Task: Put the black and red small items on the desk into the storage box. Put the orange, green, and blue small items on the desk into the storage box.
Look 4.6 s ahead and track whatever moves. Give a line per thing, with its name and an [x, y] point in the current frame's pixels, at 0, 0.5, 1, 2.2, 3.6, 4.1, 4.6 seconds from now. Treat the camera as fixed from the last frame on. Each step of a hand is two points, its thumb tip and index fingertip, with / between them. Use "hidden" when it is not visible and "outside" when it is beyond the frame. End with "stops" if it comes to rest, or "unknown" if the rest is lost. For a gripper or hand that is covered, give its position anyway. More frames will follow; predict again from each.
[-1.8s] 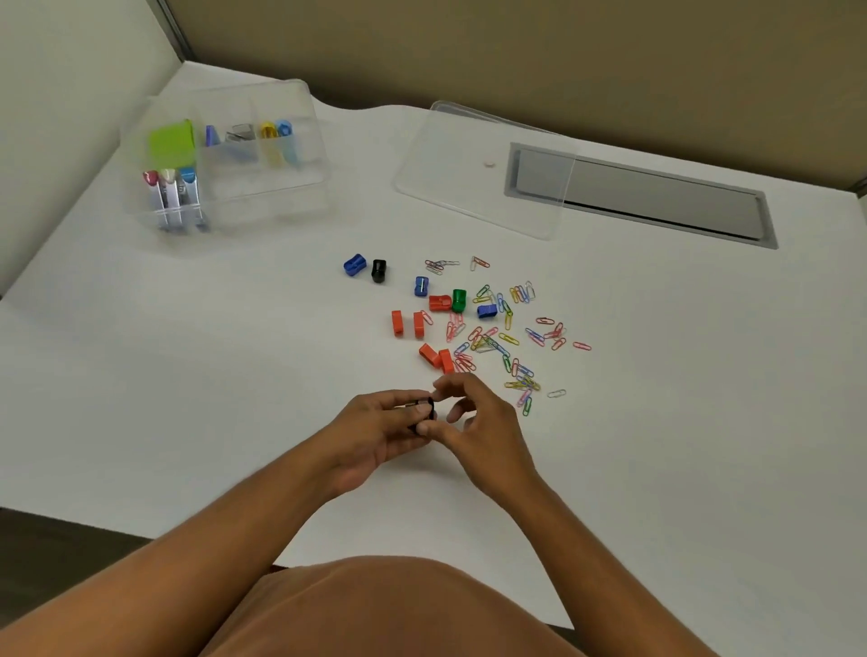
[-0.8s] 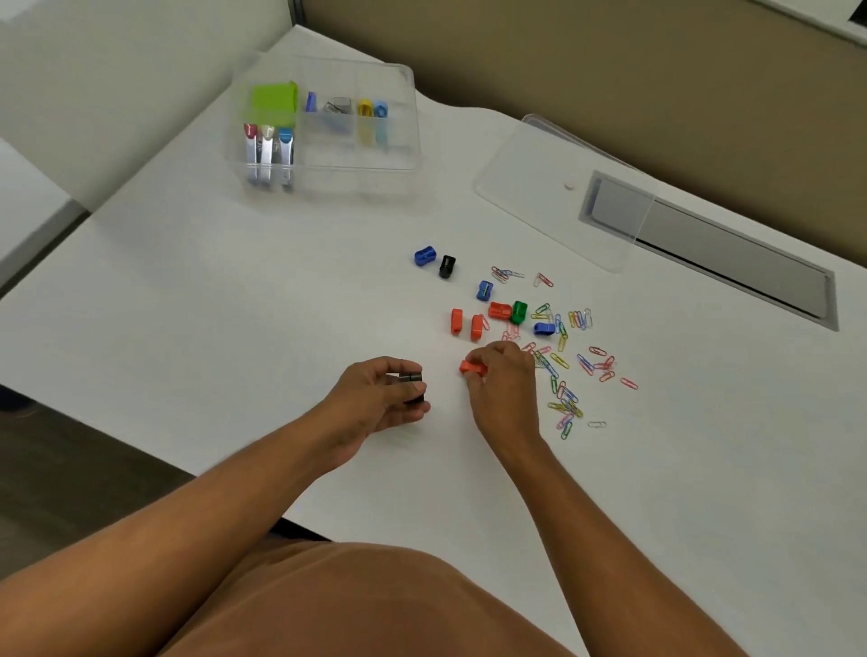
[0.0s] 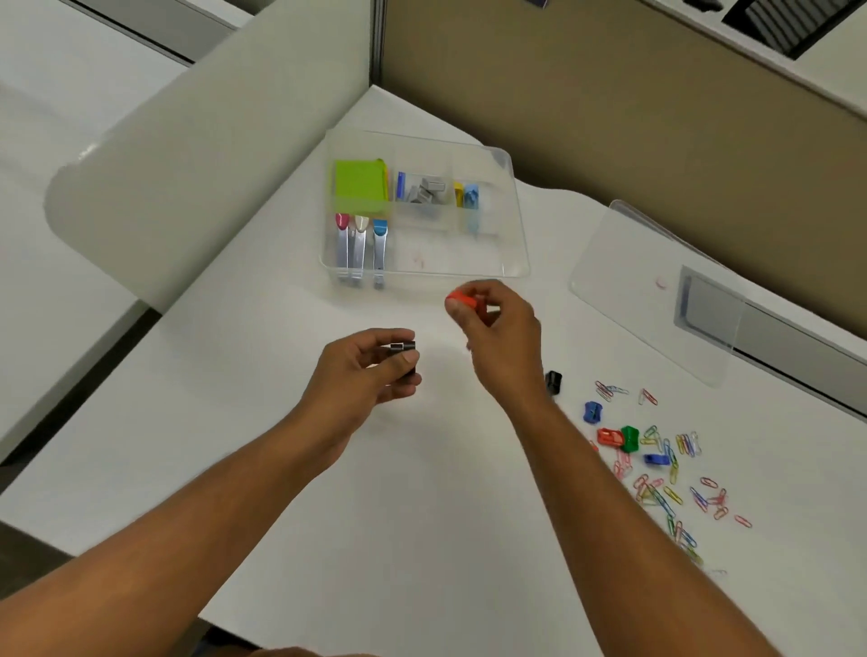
black pencil sharpener: [401, 348] [387, 322] [407, 308] [401, 267] stops
black pencil sharpener: [406, 375] hidden hidden [407, 238] stops
red pencil sharpener: hidden [468, 237] [428, 256] stops
red pencil sharpener: [463, 299] [417, 271] stops
orange pencil sharpener: hidden hidden hidden hidden [534, 477] [545, 499] [536, 503]
orange pencil sharpener: hidden hidden hidden hidden [549, 451] [539, 490] [530, 491]
blue pencil sharpener: [657, 459] [657, 459] [657, 459] [657, 459] [657, 459] [652, 457] [618, 435]
left hand: [412, 357]/[413, 340] [384, 315]/[388, 298] [394, 292]/[402, 279] [408, 344]/[411, 333] [557, 488]/[551, 468] [578, 513]/[565, 495] [567, 517]/[557, 496]
right hand: [453, 300]/[456, 293] [441, 217]/[441, 214] [397, 306]/[394, 274] [453, 269]/[465, 243] [566, 471]/[563, 437] [661, 472]/[659, 439] [623, 445]/[624, 432]

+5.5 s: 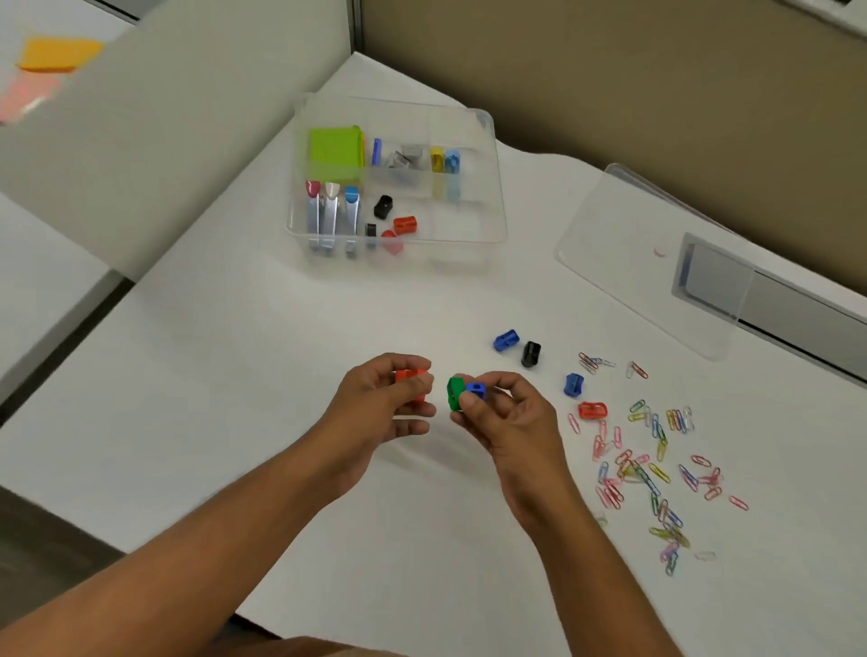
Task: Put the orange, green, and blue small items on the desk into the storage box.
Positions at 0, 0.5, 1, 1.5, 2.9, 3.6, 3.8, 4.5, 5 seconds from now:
orange pencil sharpener: [404, 377] [351, 327] [352, 298] [365, 300] [388, 216] stops
orange pencil sharpener: [419, 383] [365, 323] [367, 301] [416, 235] stops
translucent red pencil sharpener: [592, 410] hidden hidden hidden [592, 408] [493, 465] [481, 465] [439, 469] [408, 472]
green pencil sharpener: [455, 393] [380, 234] stops
blue pencil sharpener: [474, 390] [417, 222] [408, 206] stops
blue pencil sharpener: [573, 385] [573, 385] [573, 385] [573, 385] [573, 385] [573, 384] [560, 391] [454, 457] [422, 461]
black pencil sharpener: [531, 354] [531, 354] [531, 354] [531, 354] [531, 354] [531, 354] [531, 354] [528, 350] [495, 345]
left hand: [425, 379]/[432, 366] [350, 304]/[355, 295] [335, 263]/[341, 264] [331, 267]/[344, 260] [466, 441]/[476, 427] [514, 454]/[517, 443] [509, 450]/[508, 440] [473, 458]/[473, 445] [437, 462]/[441, 448]
right hand: [467, 397]/[477, 383] [385, 215]/[394, 200] [345, 264]/[333, 221] [390, 223]/[395, 180] [585, 408]/[609, 382] [581, 403]/[583, 372] [564, 405]/[564, 388] [521, 368]/[530, 335] [498, 359]/[500, 341]

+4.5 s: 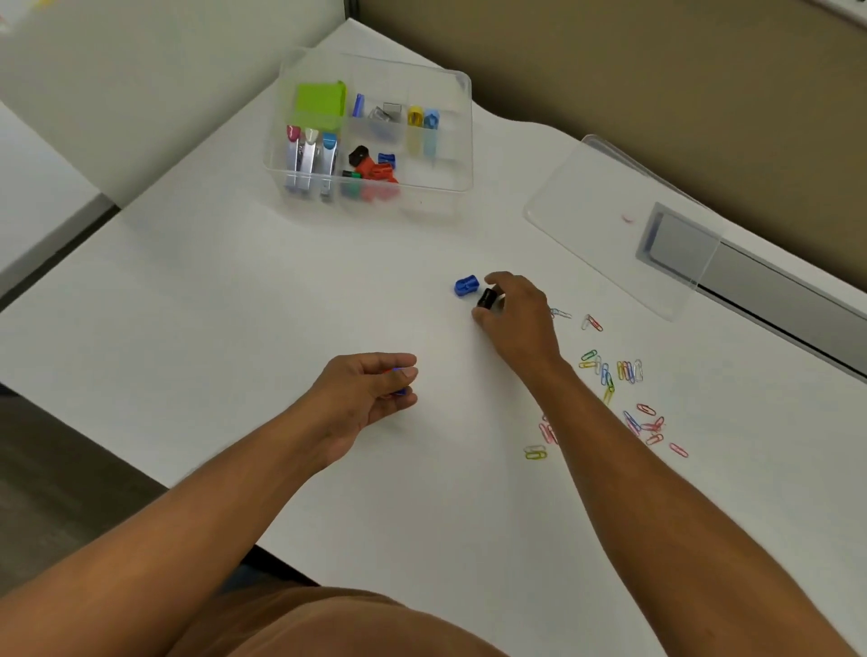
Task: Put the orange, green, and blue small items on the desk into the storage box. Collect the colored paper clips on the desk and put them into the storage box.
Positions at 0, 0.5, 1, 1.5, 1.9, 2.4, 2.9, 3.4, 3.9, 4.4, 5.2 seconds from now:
translucent red pencil sharpener: [387, 392] [359, 392] [341, 325] [328, 291] [319, 265] [308, 236] [304, 226] [336, 212] [386, 177] stops
blue pencil sharpener: [402, 382] [371, 382] [348, 316] [291, 227] [304, 228] [317, 229] [359, 176] [393, 166] stops
blue pencil sharpener: [466, 286] [465, 297] [362, 302] [305, 216] [319, 226] [386, 171] [393, 153] stops
black pencil sharpener: [488, 298] [458, 293] [383, 298] [381, 172] [389, 196] stops
colored paper clips: [612, 390] [612, 390] [612, 390] [612, 390] [612, 390] [612, 390] [612, 390] [612, 390] [612, 390] [612, 390] [577, 401]
left hand: [413, 373]/[416, 364] [378, 372]/[384, 363] [349, 267]/[363, 290] [270, 176]/[281, 185] [282, 173]/[297, 185] [285, 175]/[298, 180] [275, 171]/[284, 176] [279, 167]/[295, 189] [318, 243]/[324, 239] [484, 440]/[500, 388] [565, 413]/[585, 350]
right hand: [477, 309]/[487, 279] [455, 300]/[458, 284] [358, 294]/[370, 277] [341, 149]/[353, 134] [280, 191]/[294, 165] [335, 138]/[353, 119] [311, 147]/[324, 123] [285, 181]/[303, 157] [344, 244]/[347, 224] [549, 479]/[608, 457] [568, 437]/[592, 370]

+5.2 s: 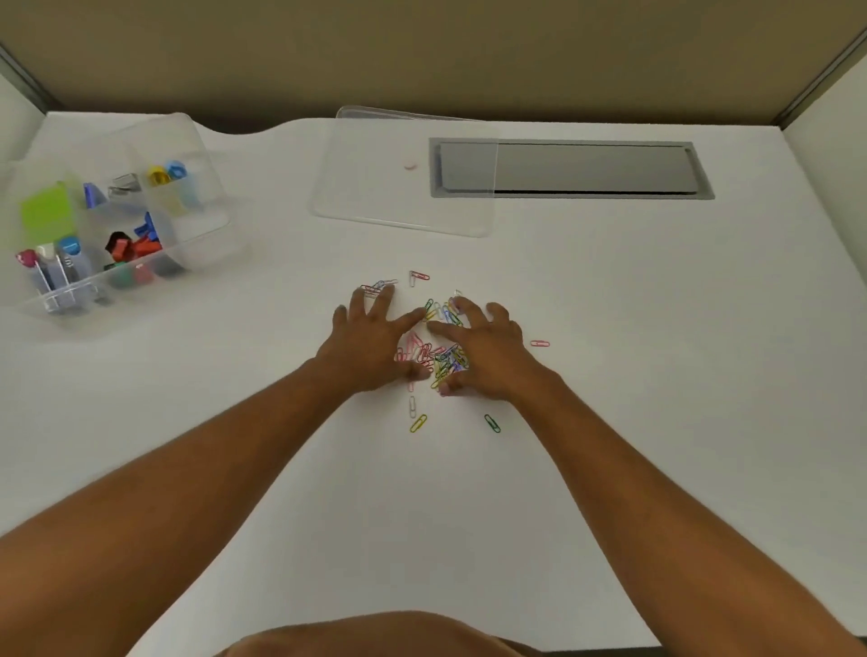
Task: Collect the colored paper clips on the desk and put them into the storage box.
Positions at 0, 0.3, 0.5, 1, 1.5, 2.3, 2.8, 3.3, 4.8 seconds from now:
colored paper clips: [436, 352] [426, 364] [426, 367] [374, 349] [161, 177] [412, 378] [426, 369] [410, 376] [345, 367]
left hand: [427, 370]/[421, 304] [400, 377]/[410, 362] [399, 376]/[399, 374] [315, 353]/[318, 343] [160, 205]/[163, 199] [252, 264]/[267, 244] [383, 399]/[382, 352] [405, 392]/[398, 350] [295, 357]/[295, 358]
right hand: [439, 389]/[433, 318] [443, 375]/[425, 364] [443, 368]/[436, 354] [376, 348]/[383, 335] [180, 181]/[187, 171] [375, 284]/[406, 257] [454, 362]/[448, 340] [420, 379]/[424, 350] [348, 365]/[346, 354]

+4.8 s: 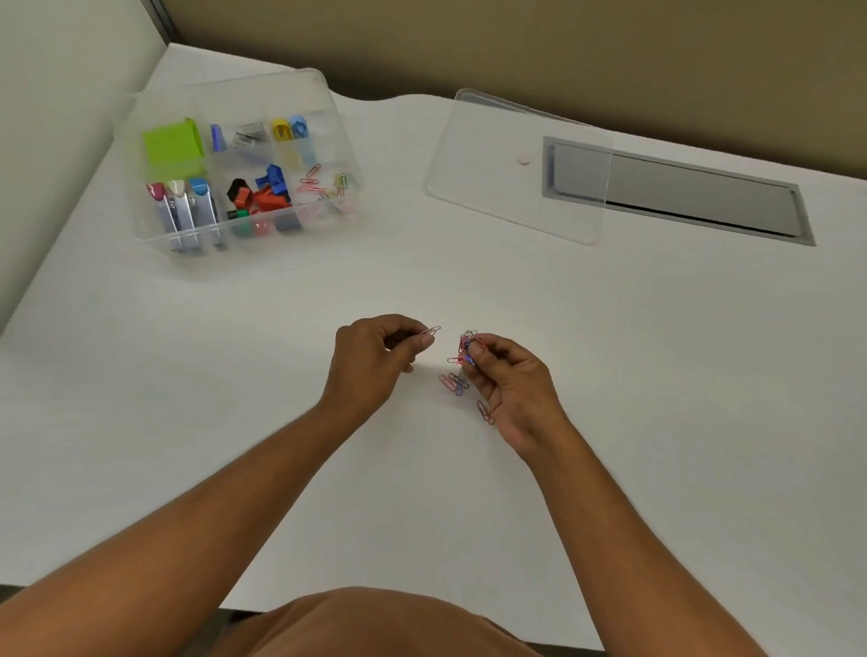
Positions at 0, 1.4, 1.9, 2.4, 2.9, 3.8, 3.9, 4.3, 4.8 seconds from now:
colored paper clips: [465, 352] [494, 390] [475, 383] [474, 339] [322, 160] [477, 387] [477, 387] [471, 390] [461, 379]
left hand: [427, 335]/[424, 336] [432, 404]/[436, 353] [428, 397]/[443, 401] [412, 322]/[416, 312] [310, 158]/[309, 157] [439, 431]/[433, 380] [454, 427]/[449, 380] [461, 412]/[444, 366] [430, 393]/[436, 398]
right hand: [475, 351]/[473, 340] [498, 435]/[535, 377] [498, 391]/[483, 394] [472, 334]/[481, 323] [323, 156]/[326, 147] [528, 453]/[542, 423] [515, 427]/[520, 403] [473, 404]/[472, 348] [480, 386]/[467, 384]

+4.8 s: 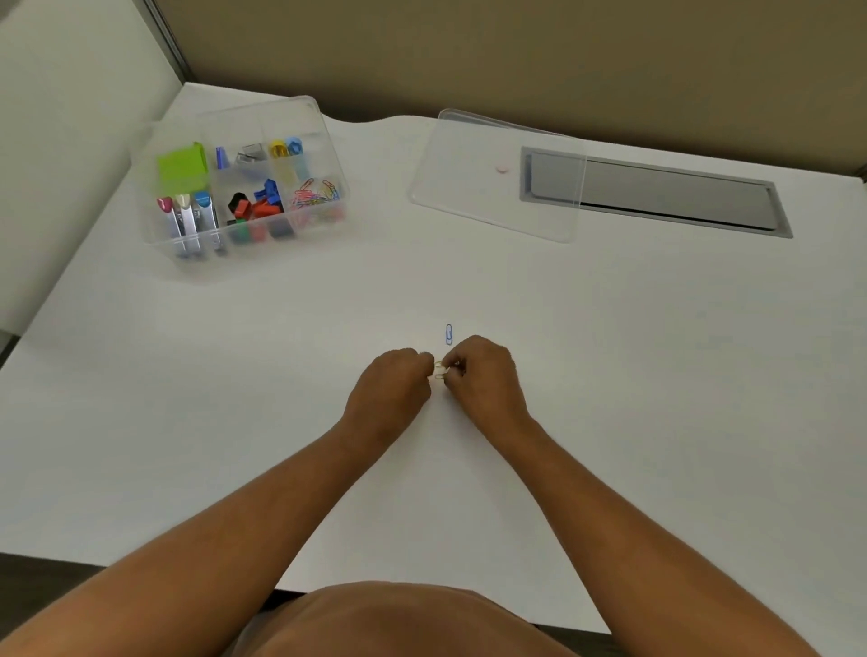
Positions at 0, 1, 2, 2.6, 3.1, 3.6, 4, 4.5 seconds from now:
colored paper clips: [442, 368] [314, 195] stops
left hand: [409, 380]/[415, 384] [285, 148]/[290, 147] [403, 431]/[414, 409] [384, 418]/[393, 415] [365, 411]/[380, 400] [378, 414]/[393, 382] [368, 374]/[381, 372] [381, 407]/[394, 402]
right hand: [457, 372]/[445, 371] [313, 157]/[311, 152] [437, 423]/[424, 394] [441, 392]/[436, 394] [459, 364]/[449, 354] [416, 399]/[409, 387] [434, 378]/[425, 376] [429, 372]/[424, 360]

